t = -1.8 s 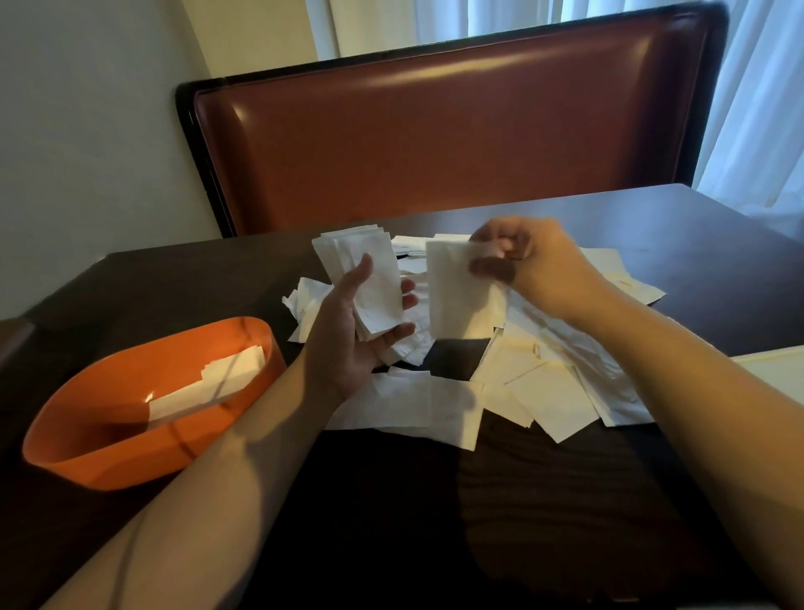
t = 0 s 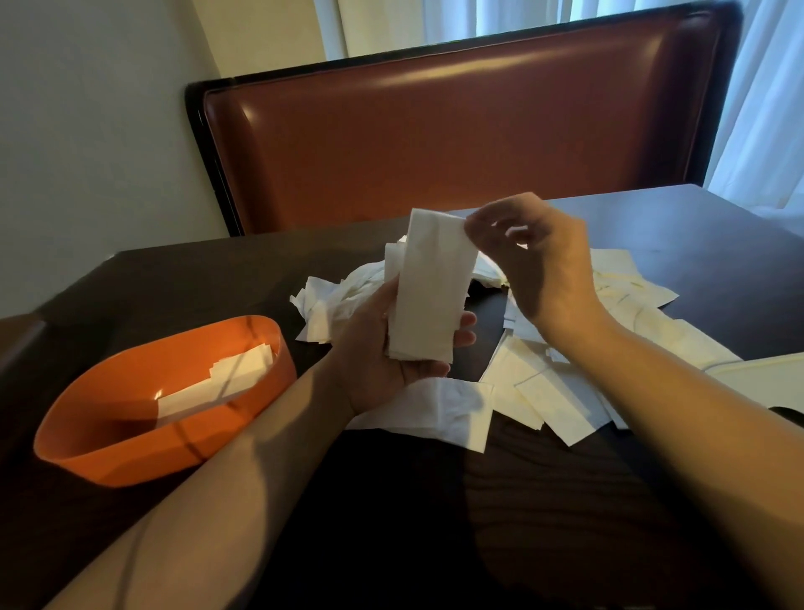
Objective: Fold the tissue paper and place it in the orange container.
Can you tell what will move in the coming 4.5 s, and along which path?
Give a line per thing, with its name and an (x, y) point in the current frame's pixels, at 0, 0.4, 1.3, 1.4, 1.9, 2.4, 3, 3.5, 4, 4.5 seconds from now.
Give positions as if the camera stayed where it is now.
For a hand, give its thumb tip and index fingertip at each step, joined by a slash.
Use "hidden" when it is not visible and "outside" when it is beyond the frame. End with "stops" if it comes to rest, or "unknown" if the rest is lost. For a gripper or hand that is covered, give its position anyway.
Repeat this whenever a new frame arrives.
stack of folded white tissues: (400, 302) (407, 292) (421, 299) (418, 301) (409, 302) (422, 309) (359, 270) (365, 288) (373, 285) (365, 281)
single folded white tissue: (432, 284) (452, 277) (435, 300) (438, 291) (445, 275) (426, 310) hidden hidden hidden hidden
left hand: (403, 276)/(453, 295) (419, 285)/(443, 289) (402, 259)/(477, 293) (400, 257)/(474, 291) (394, 260)/(449, 289) (388, 257)/(467, 297) (346, 246)/(380, 257) (366, 265)/(395, 283) (365, 253)/(404, 275) (350, 251)/(387, 265)
right hand: (473, 229)/(468, 220) (466, 241)/(457, 244) (464, 245)/(459, 243) (467, 238)/(464, 236) (477, 228)/(470, 230) (450, 257)/(447, 259) (457, 289)/(467, 309) (458, 278)/(469, 291) (438, 301)/(448, 306) (449, 358)/(450, 292)

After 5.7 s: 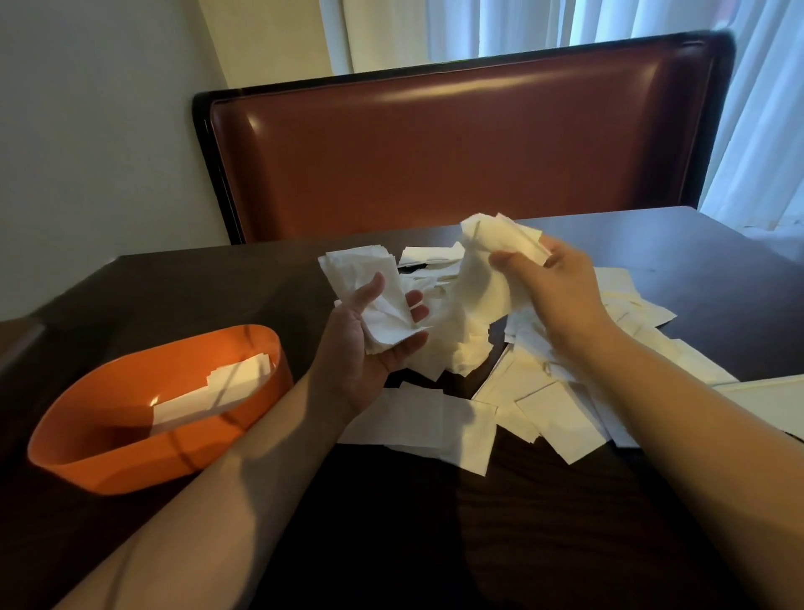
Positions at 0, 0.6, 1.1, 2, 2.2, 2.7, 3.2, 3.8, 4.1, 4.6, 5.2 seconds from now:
stack of folded white tissues: (377, 296) (392, 293) (388, 293) (373, 286) (365, 281) (364, 282) (367, 286) (369, 285) (367, 286) (373, 288) (378, 288)
small bunch of white tissues: (494, 262) (452, 326) (456, 322) (440, 331) (440, 318) (443, 327) (444, 325) (439, 334) (439, 333) (440, 337) (443, 341)
left hand: (386, 275)/(393, 279) (421, 293)/(432, 296) (410, 283)/(422, 285) (402, 292)/(405, 285) (393, 285)/(401, 283) (395, 284)/(404, 289) (397, 286)/(408, 291) (397, 287)/(411, 292) (398, 288)/(410, 291) (403, 290)/(414, 296) (406, 291)/(421, 294)
right hand: (496, 253)/(496, 248) (448, 358)/(442, 296) (465, 280)/(451, 291) (448, 299)/(454, 302) (463, 278)/(475, 290) (458, 295)/(455, 303) (457, 292)/(470, 310) (444, 305)/(445, 299) (451, 297)/(454, 298) (446, 295)/(446, 294) (439, 316)/(448, 310)

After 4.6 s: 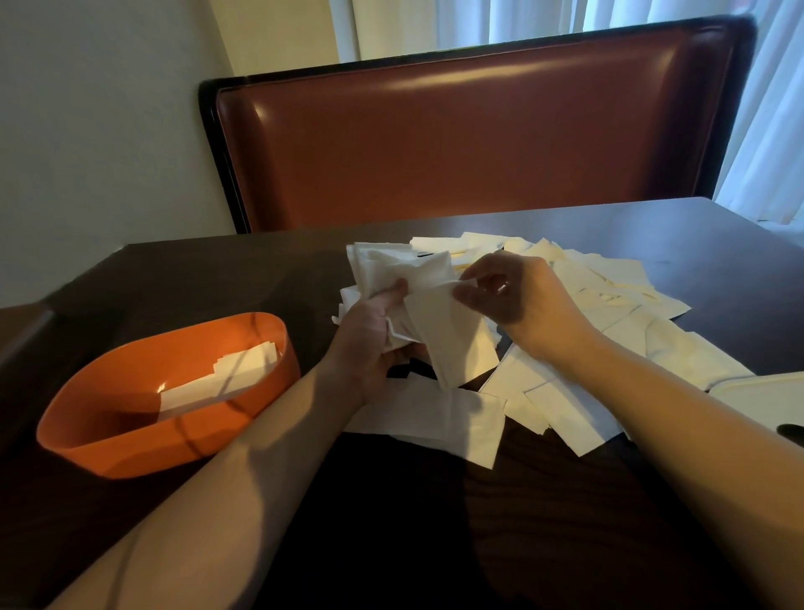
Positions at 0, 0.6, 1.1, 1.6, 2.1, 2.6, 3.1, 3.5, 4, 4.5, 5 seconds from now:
stack of folded white tissues: (381, 277) (386, 276) (402, 279) (414, 281) (359, 262) (387, 274) (413, 301) (418, 306) (418, 300) (418, 302) (408, 298)
small bunch of white tissues: (448, 327) (451, 330) (465, 287) (487, 272) (522, 261) (451, 302) (453, 295) (448, 303) (487, 257) (479, 267) (449, 312)
left hand: (411, 279)/(422, 285) (414, 280)/(429, 283) (426, 286)/(428, 286) (449, 325)/(445, 303) (403, 286)/(386, 264) (415, 297)/(420, 293) (400, 269)/(452, 281) (385, 255)/(467, 282) (394, 260)/(447, 273) (404, 290)/(433, 282) (423, 297)/(445, 294)
right hand: (454, 285)/(454, 283) (447, 306)/(456, 299) (479, 260)/(459, 253) (500, 244)/(495, 234) (532, 234)/(530, 246) (457, 262)/(449, 255) (461, 261)/(455, 259) (458, 267)/(457, 268) (512, 220)/(495, 226) (493, 223)/(467, 226) (453, 262)/(453, 267)

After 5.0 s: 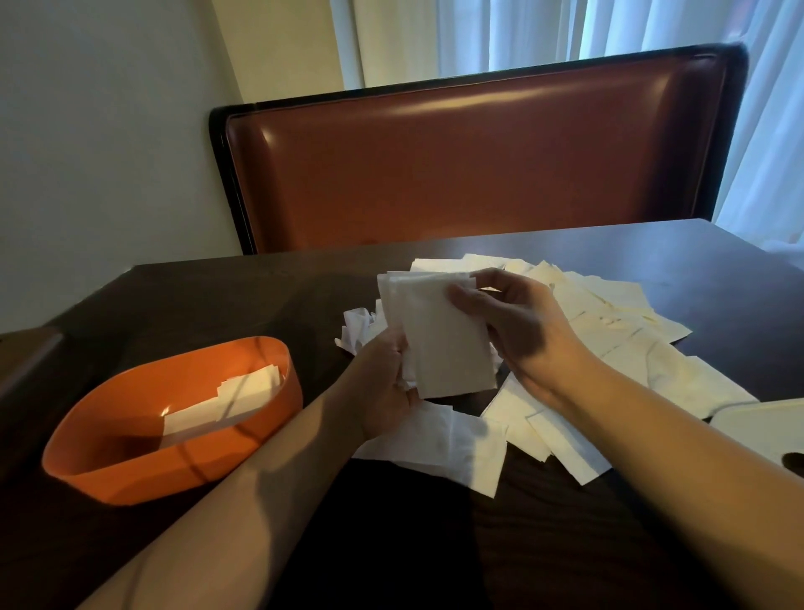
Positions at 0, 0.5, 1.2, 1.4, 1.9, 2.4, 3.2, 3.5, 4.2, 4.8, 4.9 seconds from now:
stack of folded white tissues: (410, 322) (437, 337) (407, 310) (418, 393) (430, 389) (431, 387) (235, 330) (247, 365) (254, 389) (246, 380) (246, 380)
left hand: (424, 322)/(446, 318) (428, 301)/(458, 312) (410, 308)/(391, 274) (387, 382)/(386, 339) (393, 400)/(399, 362) (409, 401)/(412, 362) (192, 338)/(199, 338) (212, 386)/(213, 405) (222, 395)/(209, 412) (425, 455)/(421, 397) (427, 454)/(422, 410)
right hand: (454, 288)/(454, 293) (459, 290)/(456, 299) (426, 325)/(436, 334) (438, 399)/(441, 378) (438, 427)/(438, 371) (429, 420)/(428, 370) (239, 305)/(243, 310) (235, 333)/(232, 305) (234, 364)/(224, 363) (464, 452)/(469, 409) (468, 454)/(493, 420)

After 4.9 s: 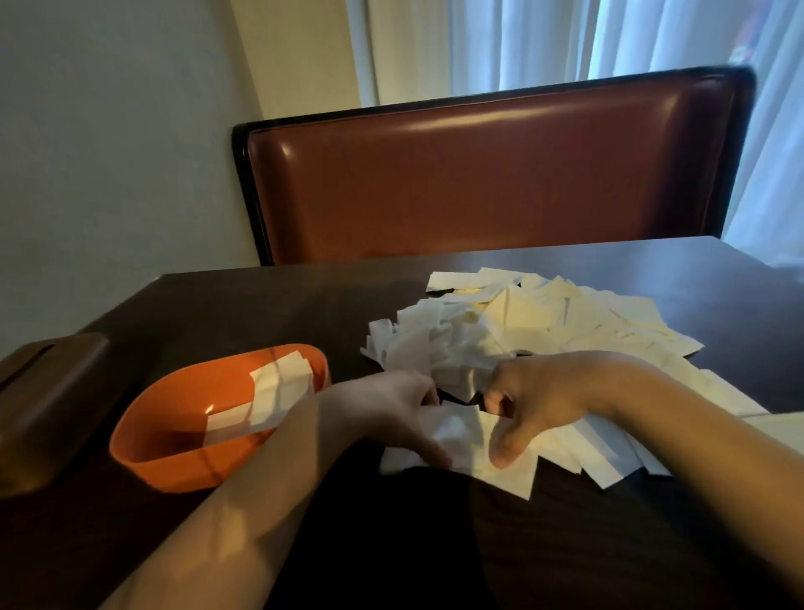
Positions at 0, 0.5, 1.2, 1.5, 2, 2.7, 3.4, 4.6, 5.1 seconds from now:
flat white tissues: (467, 445) (470, 325) (468, 332) (465, 342) (471, 356) (437, 341) (421, 338) (439, 345) (442, 347)
few folded white tissues: (588, 447) (588, 447) (588, 447) (588, 447) (588, 447) (585, 443) (486, 352) (524, 330) (483, 346)
left hand: (455, 459)/(447, 418) (470, 324)/(470, 329) (434, 316)/(454, 312) (438, 315)/(469, 320) (470, 335)/(471, 332) (434, 323)/(443, 321) (423, 314)/(440, 321) (422, 311)/(449, 314) (430, 307)/(465, 312)
right hand: (493, 460)/(515, 429) (491, 316)/(495, 326) (489, 310)/(477, 306) (479, 315)/(484, 324) (488, 337)/(493, 310) (516, 411)/(502, 396) (497, 299)/(488, 295) (519, 297)/(499, 292) (483, 313)/(484, 314)

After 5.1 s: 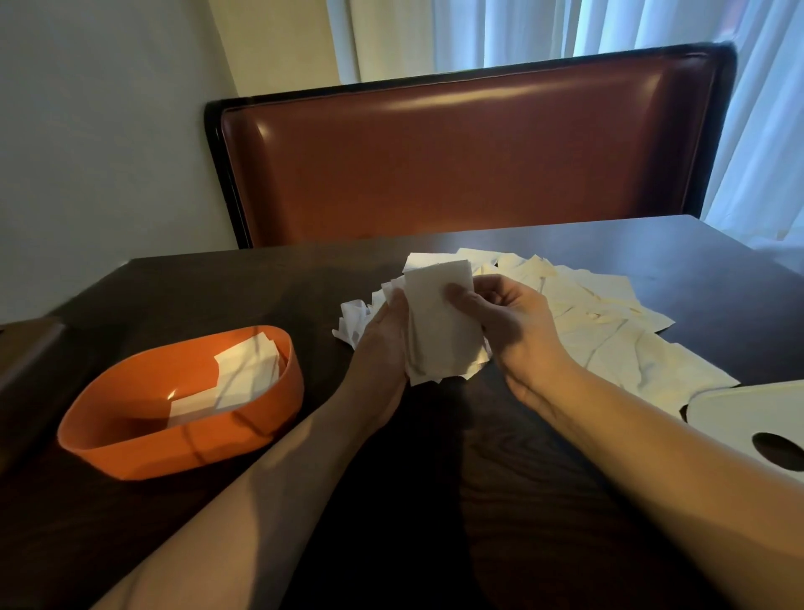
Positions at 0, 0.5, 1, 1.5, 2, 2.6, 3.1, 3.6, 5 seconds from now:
flat white tissues: (415, 327) (418, 318) (450, 347) (474, 349) (386, 310) (370, 305) (366, 305) (362, 301) (357, 289)
loose bunch of white tissues: hidden hidden hidden hidden (458, 331) (449, 327) (442, 326) (463, 304) (426, 318)
left hand: (398, 284)/(435, 290) (414, 295)/(436, 296) (427, 352)/(431, 317) (443, 301)/(483, 338) (400, 290)/(418, 277) (381, 285)/(404, 278) (376, 285)/(401, 279) (373, 282)/(393, 274) (415, 307)/(397, 280)
right hand: (452, 289)/(453, 291) (416, 330)/(429, 327) (474, 376)/(466, 354) (464, 308)/(452, 311) (457, 317)/(475, 309) (455, 296)/(465, 310) (447, 312)/(449, 323) (504, 270)/(486, 260) (461, 272)/(454, 279)

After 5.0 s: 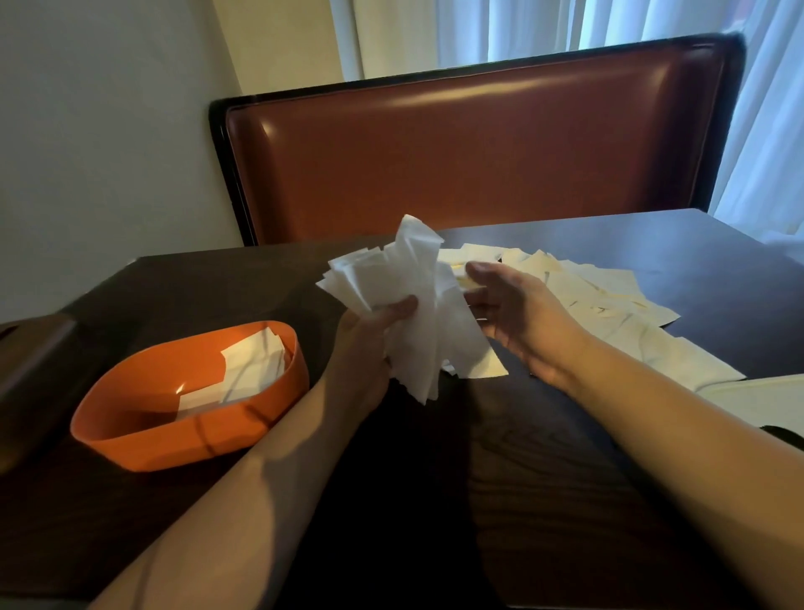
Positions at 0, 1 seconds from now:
loose bunch of white tissues: (430, 312) (445, 325)

